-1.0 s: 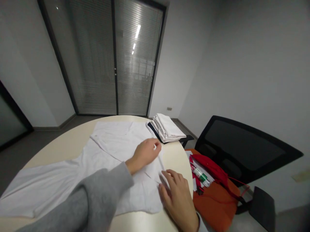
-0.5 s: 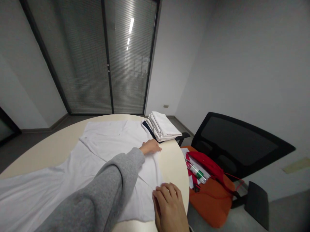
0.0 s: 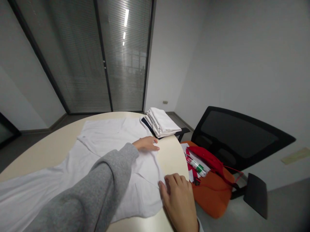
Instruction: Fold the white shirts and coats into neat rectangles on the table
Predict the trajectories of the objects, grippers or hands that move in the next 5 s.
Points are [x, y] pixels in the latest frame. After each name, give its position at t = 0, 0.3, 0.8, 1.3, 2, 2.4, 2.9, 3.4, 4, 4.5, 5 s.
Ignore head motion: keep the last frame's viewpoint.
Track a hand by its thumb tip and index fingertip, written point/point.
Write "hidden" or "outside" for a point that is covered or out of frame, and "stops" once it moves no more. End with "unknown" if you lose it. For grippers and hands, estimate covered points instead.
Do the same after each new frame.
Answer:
white button-up coat: [110, 152] [111, 152] [111, 156] [115, 156] [112, 160] [112, 169] [116, 165] [116, 165] [111, 168] [107, 170] [106, 169]
left hand: [159, 149]/[158, 144] [161, 146]/[162, 144] [161, 148]/[164, 146] [164, 153]/[168, 149] [151, 167]/[155, 160] outside/[134, 210] outside outside [65, 186]/[77, 176] [76, 201]/[92, 189] [52, 212]/[69, 182]
right hand: [164, 183]/[165, 185] [169, 179]/[168, 186] [162, 175]/[159, 165] [155, 197]/[152, 175] [155, 192]/[154, 173] [144, 166]/[144, 154] [144, 171]/[142, 155] [142, 170]/[141, 156] [142, 169]/[141, 156] [73, 179]/[76, 155] [84, 158]/[81, 156]

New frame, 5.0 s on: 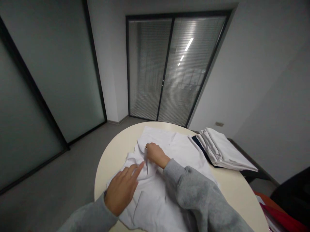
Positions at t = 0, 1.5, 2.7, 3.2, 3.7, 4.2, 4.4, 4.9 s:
white button-up coat: [164, 170] [162, 171] [159, 167] [158, 166] [161, 164] stops
left hand: [132, 180]/[143, 166] [118, 204]/[123, 182] [131, 154]/[124, 156] [112, 190]/[115, 177] [138, 152]/[136, 151] [136, 153]/[132, 155] [136, 150]/[128, 156] [132, 162]/[128, 158]
right hand: [149, 153]/[147, 151] [186, 146]/[186, 143] [135, 189]/[134, 190] [144, 173]/[143, 163] [148, 170]/[149, 162] [187, 145]/[190, 145] [189, 150]/[189, 147] [188, 145]/[189, 142]

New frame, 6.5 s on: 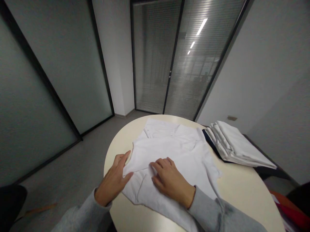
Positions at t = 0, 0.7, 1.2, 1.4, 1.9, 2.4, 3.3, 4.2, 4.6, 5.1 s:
left hand: [130, 172]/[130, 153] [115, 163]/[117, 161] [113, 163]/[115, 163] [114, 165]/[113, 162] [120, 164]/[124, 162] [128, 138]/[127, 141] [133, 138]/[132, 140] [135, 140]/[135, 142] [132, 143]/[135, 142] [135, 144]/[137, 143]
right hand: [154, 180]/[149, 169] [136, 189]/[132, 175] [119, 172]/[122, 160] [120, 170]/[125, 160] [126, 162]/[126, 159] [122, 177]/[128, 170] [188, 142]/[192, 143] [150, 172]/[148, 165] [124, 212]/[118, 199] [156, 216]/[139, 203]

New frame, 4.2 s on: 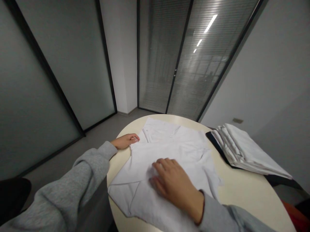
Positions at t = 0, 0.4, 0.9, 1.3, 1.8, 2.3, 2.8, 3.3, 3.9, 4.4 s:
white button-up coat: [170, 165] [170, 165] [168, 165] [167, 166] [165, 167] [168, 167] [168, 166] [169, 166] [171, 168] [170, 169]
left hand: [139, 141]/[138, 142] [137, 144]/[139, 142] [140, 145]/[141, 144] [140, 148]/[141, 145] [140, 145]/[141, 144] [140, 145]/[140, 145] [138, 147]/[140, 141] [144, 184]/[151, 166] [144, 214]/[155, 190] outside
right hand: [156, 177]/[154, 169] [128, 217]/[121, 203] [163, 226]/[145, 210] [126, 215]/[125, 189] [118, 222]/[119, 187] outside/[110, 200] outside/[109, 211] [186, 219]/[179, 191] outside [197, 229]/[189, 197]

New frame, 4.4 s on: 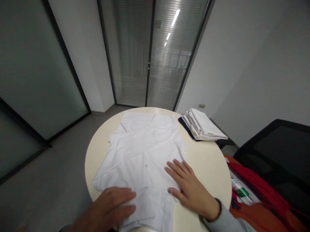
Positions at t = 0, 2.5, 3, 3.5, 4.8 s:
white button-up coat: [147, 152] [153, 149] [153, 150] [149, 153] [149, 152]
left hand: outside/[137, 203] [119, 150]/[116, 155] [114, 147]/[114, 146] [113, 143]/[114, 145] [114, 136]/[115, 138]

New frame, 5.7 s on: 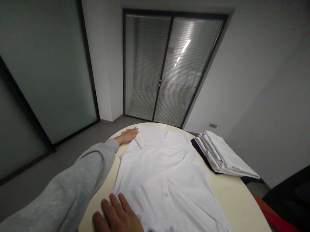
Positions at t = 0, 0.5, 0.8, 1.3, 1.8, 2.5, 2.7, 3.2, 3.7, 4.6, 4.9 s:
white button-up coat: [162, 173] [161, 178] [162, 179] [161, 180] [159, 173] [160, 180] [162, 180] [159, 181] [157, 184] [162, 182] [161, 178]
left hand: [137, 134]/[137, 132] [130, 154]/[124, 155] [131, 154]/[127, 156] [120, 166]/[129, 159] [126, 162]/[131, 155] [128, 157]/[129, 155] [128, 157]/[130, 155] [127, 154]/[129, 153] [126, 154]/[128, 153] unknown
right hand: [99, 225]/[95, 215] outside/[93, 222] outside/[99, 219] [153, 168]/[153, 160] [188, 151]/[189, 146] [181, 159]/[179, 153] [133, 208]/[135, 195] [108, 213]/[107, 213] [91, 231]/[93, 228] [136, 207]/[135, 184] [189, 176]/[185, 170]

